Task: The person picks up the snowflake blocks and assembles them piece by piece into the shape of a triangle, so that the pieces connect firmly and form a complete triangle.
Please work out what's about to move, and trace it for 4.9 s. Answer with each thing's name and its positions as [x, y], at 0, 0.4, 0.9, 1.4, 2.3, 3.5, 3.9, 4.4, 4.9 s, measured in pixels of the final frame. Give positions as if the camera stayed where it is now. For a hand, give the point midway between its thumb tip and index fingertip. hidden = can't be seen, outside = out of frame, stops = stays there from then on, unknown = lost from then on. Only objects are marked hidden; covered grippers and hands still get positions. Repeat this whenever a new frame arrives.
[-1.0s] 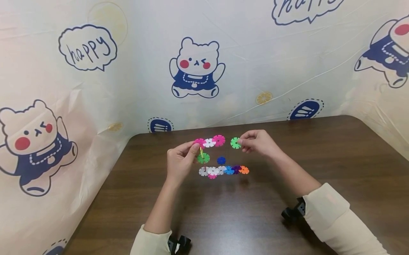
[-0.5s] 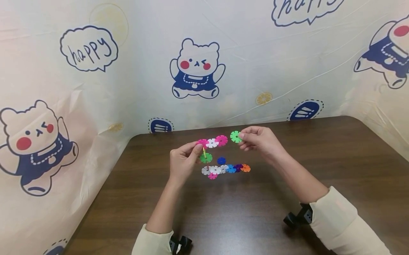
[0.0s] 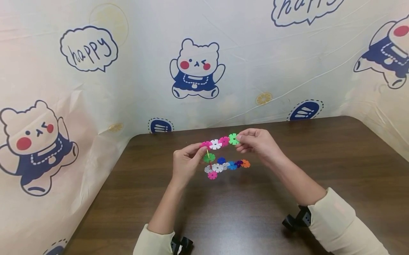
multicolored snowflake block assembly: [209, 157] [210, 158] [208, 160] [208, 161] [205, 159] [197, 153] [197, 154] [198, 155] [200, 155]
light green snowflake block: [234, 139] [235, 143] [234, 147] [234, 147] [229, 144] [220, 133] [220, 135] [221, 138] [224, 138]
dark blue snowflake block: [221, 161] [221, 161] [221, 161] [221, 161] [221, 161] hidden [223, 159] [226, 156] [232, 140]
left hand: [201, 147] [202, 150] [202, 150] [203, 151] [197, 148] [185, 139] [185, 140] [187, 142] [190, 142]
right hand: [231, 139] [231, 143] [230, 148] [230, 148] [228, 145] [217, 158] [217, 159] [221, 156] [229, 141]

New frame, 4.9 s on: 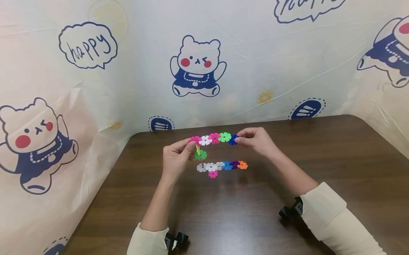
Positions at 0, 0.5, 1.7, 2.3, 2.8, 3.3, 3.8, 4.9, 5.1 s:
multicolored snowflake block assembly: [201, 154] [201, 155] [204, 163] [204, 163] [190, 153] [186, 146] [186, 148] [189, 149] [191, 150]
light green snowflake block: [225, 137] [226, 138] [227, 147] [226, 144] [208, 130] [201, 121] [200, 122] [204, 124] [205, 126]
dark blue snowflake block: [233, 139] [237, 136] [236, 144] [235, 142] [216, 126] [209, 115] [208, 116] [212, 119] [213, 120]
pink snowflake block: [213, 174] [213, 174] [213, 174] [213, 174] [213, 174] [213, 174] [211, 174] [226, 173] [230, 161]
left hand: [190, 141] [191, 142] [202, 152] [201, 149] [184, 139] [177, 132] [177, 133] [181, 135] [182, 136]
right hand: [230, 140] [234, 136] [233, 143] [232, 141] [233, 143] [215, 159] [206, 172] [222, 171] [226, 159]

